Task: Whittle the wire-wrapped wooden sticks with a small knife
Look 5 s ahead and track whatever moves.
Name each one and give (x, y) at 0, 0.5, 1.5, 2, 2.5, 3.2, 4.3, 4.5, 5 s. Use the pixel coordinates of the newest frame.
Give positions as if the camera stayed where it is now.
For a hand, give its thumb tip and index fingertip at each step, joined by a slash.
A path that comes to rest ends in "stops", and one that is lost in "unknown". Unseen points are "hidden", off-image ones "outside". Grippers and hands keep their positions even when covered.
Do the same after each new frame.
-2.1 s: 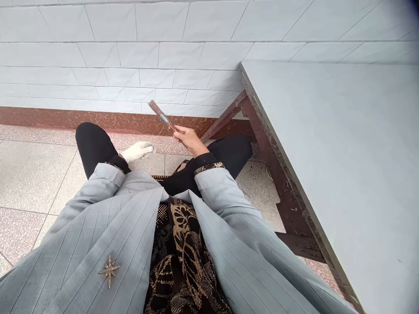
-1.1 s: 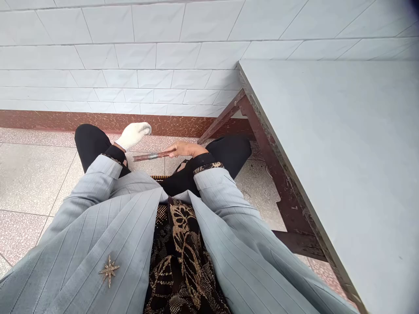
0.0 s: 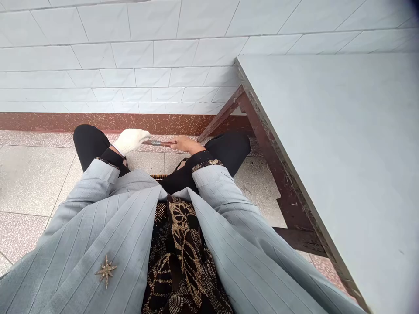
wire-wrapped brown wooden stick: (161, 144) (158, 148) (157, 157) (167, 123) (161, 145) (165, 123) (157, 150) (161, 129) (164, 130)
left hand: (146, 138)/(147, 140) (147, 136)/(150, 139) (146, 138)/(149, 140) (149, 145)/(150, 149) (150, 144)/(149, 144) (152, 146)/(152, 151) (145, 136)/(148, 139) (150, 144)/(151, 148) (149, 148)/(150, 151)
right hand: (171, 147)/(166, 144) (167, 151)/(159, 147) (170, 161)/(162, 160) (173, 133)/(169, 128) (171, 149)/(166, 147) (172, 135)/(168, 129) (168, 155)/(159, 152) (168, 141)/(161, 135) (172, 138)/(169, 135)

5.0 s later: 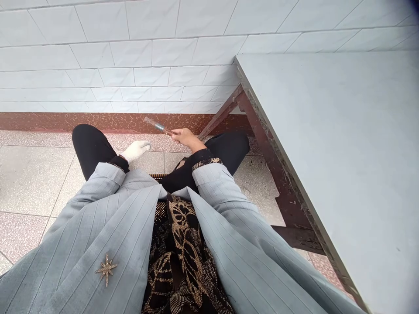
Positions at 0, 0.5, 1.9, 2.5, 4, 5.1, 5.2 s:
wire-wrapped brown wooden stick: (163, 129) hidden (161, 148) (166, 118) (161, 128) (165, 117) (166, 120)

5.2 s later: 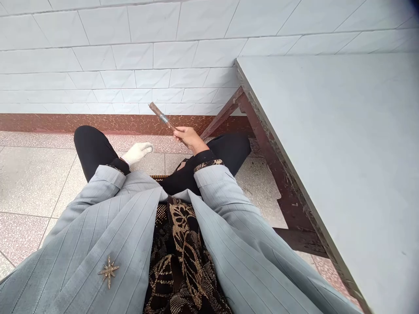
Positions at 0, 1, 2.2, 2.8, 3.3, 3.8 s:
wire-wrapped brown wooden stick: (167, 122) (159, 145) (157, 154) (167, 125) (163, 147) (156, 152)
left hand: (151, 149)/(152, 153) (148, 137)/(150, 139) (148, 136)/(148, 137) (150, 148)/(151, 153) (148, 146)/(148, 147) (141, 138)/(142, 141)
right hand: (171, 133)/(171, 133) (169, 153)/(160, 151) (169, 158)/(164, 157) (173, 135)/(169, 134) (173, 150)/(168, 149) (169, 156)/(161, 154)

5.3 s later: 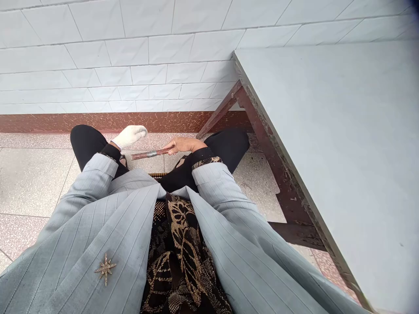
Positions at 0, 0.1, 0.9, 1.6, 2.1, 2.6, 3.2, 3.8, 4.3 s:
wire-wrapped brown wooden stick: (156, 153) (155, 150) (162, 139) (162, 121) (161, 135) (156, 155) (160, 131) (160, 151) (160, 125)
left hand: (144, 133)/(146, 136) (143, 134)/(145, 136) (149, 145)/(148, 147) (147, 146)/(148, 150) (146, 147)/(147, 149) (143, 141)/(145, 144) (149, 147)/(148, 152) (145, 144)/(146, 146) (147, 140)/(146, 144)
right hand: (168, 155)/(161, 153) (167, 153)/(159, 150) (173, 143)/(168, 141) (170, 131)/(165, 126) (171, 141)/(167, 140) (168, 158)/(160, 157) (170, 138)/(165, 135) (173, 152)/(167, 152) (166, 135)/(160, 129)

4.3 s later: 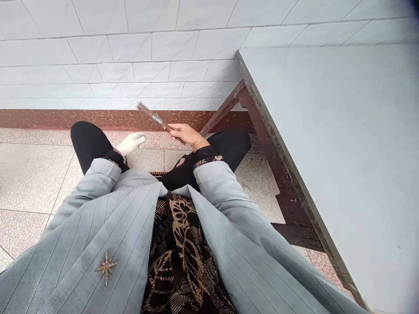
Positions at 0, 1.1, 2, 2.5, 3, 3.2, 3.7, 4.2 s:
wire-wrapped brown wooden stick: (161, 123) (156, 151) (162, 133) (163, 144) (158, 138) (164, 121) (162, 138) (156, 148)
left hand: (147, 138)/(146, 142) (144, 138)/(146, 141) (151, 146)/(150, 150) (150, 146)/(149, 149) (150, 138)/(150, 142) (151, 144)/(151, 149) (149, 148)/(149, 151) (145, 134)/(147, 136)
right hand: (167, 134)/(161, 128) (169, 155)/(162, 154) (172, 139)/(169, 137) (172, 148)/(170, 147) (166, 146)/(161, 143) (170, 131)/(167, 129) (171, 143)/(169, 140) (167, 152)/(161, 150)

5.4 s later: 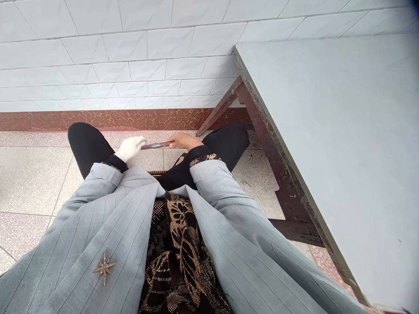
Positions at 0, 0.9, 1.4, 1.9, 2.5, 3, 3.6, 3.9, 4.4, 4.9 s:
wire-wrapped brown wooden stick: (160, 145) (163, 121) (160, 144) (155, 143) (163, 132) (160, 147) (155, 138) (163, 124) (162, 143) (156, 153)
left hand: (144, 142)/(144, 144) (146, 144)/(148, 148) (143, 141)/(146, 143) (144, 137)/(144, 141) (148, 146)/(149, 150) (145, 142)/(146, 145) (147, 141)/(147, 144) (150, 146)/(151, 150) (145, 144)/(146, 147) (143, 137)/(145, 140)
right hand: (170, 148)/(165, 146) (171, 131)/(168, 129) (171, 147)/(166, 145) (165, 147)/(157, 143) (171, 137)/(168, 135) (171, 149)/(166, 147) (165, 143)/(158, 139) (171, 133)/(168, 130) (172, 146)/(169, 145) (168, 155)/(162, 154)

